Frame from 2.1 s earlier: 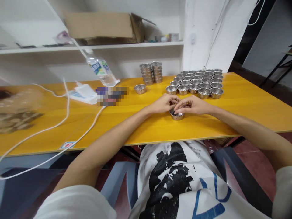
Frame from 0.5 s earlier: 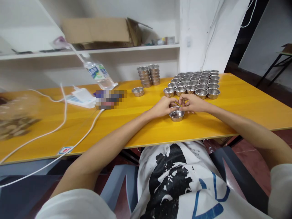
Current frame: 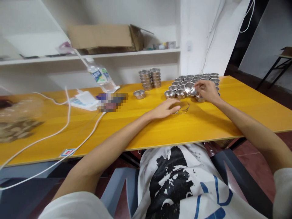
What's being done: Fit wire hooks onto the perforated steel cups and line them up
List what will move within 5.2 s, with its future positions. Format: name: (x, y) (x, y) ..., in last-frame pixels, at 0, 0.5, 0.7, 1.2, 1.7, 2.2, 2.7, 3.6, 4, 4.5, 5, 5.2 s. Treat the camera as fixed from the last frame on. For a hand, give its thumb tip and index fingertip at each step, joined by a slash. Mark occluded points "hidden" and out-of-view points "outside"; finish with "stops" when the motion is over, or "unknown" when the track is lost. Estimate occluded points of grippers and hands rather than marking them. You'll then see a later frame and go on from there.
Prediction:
perforated steel cup: (190, 89) (189, 96) stops
perforated steel cup: (139, 94) (139, 94) (139, 94) (139, 94) (138, 93) (162, 105) (171, 121) (171, 121) (171, 121) (171, 121) (173, 120) (176, 120)
bunch of wire hooks: (182, 108) (183, 110) (183, 110) (183, 110) (172, 110) (173, 111) (175, 111) (180, 110) (179, 112) (181, 112) hidden hidden
curved wire hook: (193, 87) (192, 93) (192, 92) (192, 95) hidden hidden hidden hidden hidden hidden hidden hidden
curved wire hook: hidden hidden hidden hidden hidden hidden hidden (174, 105) (173, 109) (176, 101) (174, 111) (176, 113)
left hand: (180, 107)/(182, 103) (181, 117)/(184, 116) (180, 117)/(185, 116) (178, 108)/(180, 107) (144, 96)/(140, 99) (157, 107)/(157, 102) (163, 130)/(177, 116) (169, 113)/(170, 112) (169, 114)/(169, 114) (172, 115)/(171, 112) (175, 115)/(173, 115) (176, 115)/(176, 114)
right hand: (196, 89)/(193, 89) (195, 93)/(191, 93) (195, 93)/(191, 94) (195, 94)/(190, 95) (182, 113)/(179, 115) (182, 113)/(178, 112) (180, 109)/(180, 111) (177, 102)/(177, 102) (179, 104)/(176, 104) (179, 99)/(177, 101) (177, 110)/(177, 111) (177, 113)/(177, 113)

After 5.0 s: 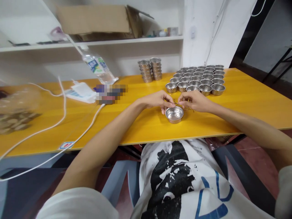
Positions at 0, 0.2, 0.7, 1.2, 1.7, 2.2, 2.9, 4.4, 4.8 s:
perforated steel cup: (174, 114) (178, 114) (179, 112) (181, 113) (176, 113) (175, 113) (169, 101) (171, 90) (177, 92)
curved wire hook: (176, 105) (177, 107) (178, 105) (178, 106) (174, 109) (175, 109) (168, 97) hidden hidden
left hand: (177, 109)/(175, 109) (178, 109)/(178, 108) (179, 106)/(178, 106) (178, 110)/(179, 109) (176, 107)/(173, 107) (178, 107)/(174, 107) (171, 99)/(168, 97) (168, 91)/(165, 88) (175, 93)/(173, 91)
right hand: (179, 104)/(179, 105) (179, 107)/(179, 107) (180, 104)/(179, 107) (177, 103)/(178, 101) (177, 110)/(174, 111) (173, 115)/(181, 114) (178, 102)/(176, 97) (177, 116)/(171, 114) (177, 116)/(171, 115)

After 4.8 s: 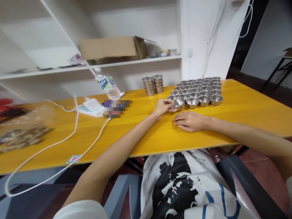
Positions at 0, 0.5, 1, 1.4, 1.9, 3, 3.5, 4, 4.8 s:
perforated steel cup: (147, 80) (147, 80) (147, 80) (147, 80) hidden (165, 122) (171, 123) (173, 124) (175, 126)
curved wire hook: hidden hidden hidden hidden hidden (181, 107) (182, 108) (179, 112) (176, 120)
left hand: (176, 105)/(175, 103) (177, 108)/(177, 103) (173, 106)/(173, 100) (148, 87)/(146, 81) unknown
right hand: (178, 127)/(173, 126) (179, 127)/(173, 126) (178, 127)/(174, 125) (178, 126)/(174, 125) (178, 122)/(177, 120) (185, 106)/(180, 106) (183, 106)/(179, 110) (178, 111)/(178, 112) (176, 118)/(175, 120)

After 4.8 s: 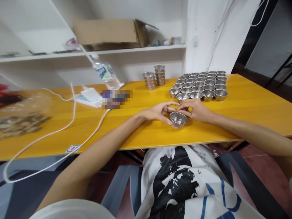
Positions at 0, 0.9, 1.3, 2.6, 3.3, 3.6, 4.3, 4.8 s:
left hand: (171, 125)/(181, 108) (174, 126)/(178, 116) (172, 126)/(180, 115) stops
right hand: (178, 111)/(177, 113) (180, 110)/(178, 111) (180, 117)/(177, 115) (178, 123)/(180, 124) (177, 123)/(180, 123) (176, 122)/(180, 123) (175, 120)/(180, 121) (178, 123)/(182, 120)

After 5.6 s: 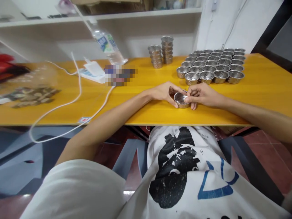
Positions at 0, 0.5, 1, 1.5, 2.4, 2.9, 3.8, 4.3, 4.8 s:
perforated steel cup: (182, 100) (183, 99) (183, 91) (175, 75) (177, 77) stops
perforated steel cup: (155, 49) (155, 49) (155, 49) (155, 49) (155, 49) (155, 49) (149, 51) (182, 86) (187, 99)
stack of steel cups: (156, 57) (156, 57) (156, 57) (156, 57) (156, 57) (156, 57) (151, 62) (149, 58) (149, 58)
bunch of wire hooks: hidden hidden hidden (191, 93) (191, 93) (189, 91) (206, 87) stops
curved wire hook: (184, 97) (184, 97) (184, 89) hidden hidden hidden hidden hidden hidden
curved wire hook: hidden hidden hidden hidden hidden hidden (193, 77) (198, 76) (191, 87)
left hand: (178, 110)/(187, 97) (178, 109)/(187, 97) (178, 102)/(184, 90) (176, 87)/(178, 70) (180, 84)/(178, 73) (162, 60)/(155, 51) (155, 50)/(147, 53) (180, 93)/(172, 83) (183, 110)/(188, 88)
right hand: (183, 103)/(189, 101) (183, 103)/(188, 102) (185, 92)/(184, 78) (190, 84)/(188, 84) (186, 97)/(184, 96) (188, 95)/(184, 96) (197, 79)/(189, 79) (199, 71)/(198, 77) (191, 84)/(190, 85)

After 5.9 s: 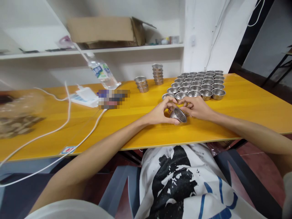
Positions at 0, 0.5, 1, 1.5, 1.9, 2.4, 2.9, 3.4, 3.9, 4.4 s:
perforated steel cup: (178, 115) (181, 116) (179, 121) (178, 120) (178, 120) (180, 119) (180, 119) (179, 119) stops
curved wire hook: (178, 106) (179, 107) (183, 104) (182, 103) (176, 110) (178, 112) (178, 113) (176, 115) stops
left hand: (179, 125)/(176, 105) (180, 126)/(176, 107) (174, 130)/(179, 111) (171, 130)/(181, 106) (172, 128)/(182, 103) (174, 125)/(181, 102) (175, 126)/(175, 114) (175, 125)/(180, 116) (174, 125)/(180, 114) (173, 126)/(178, 115)
right hand: (180, 109)/(179, 107) (179, 109)/(179, 105) (181, 103)/(184, 103) (182, 101)/(181, 99) (178, 110)/(175, 110) (178, 110)/(176, 110) (179, 109)/(175, 112) (179, 113)/(173, 115) (177, 120)/(182, 120) (177, 123)/(181, 122)

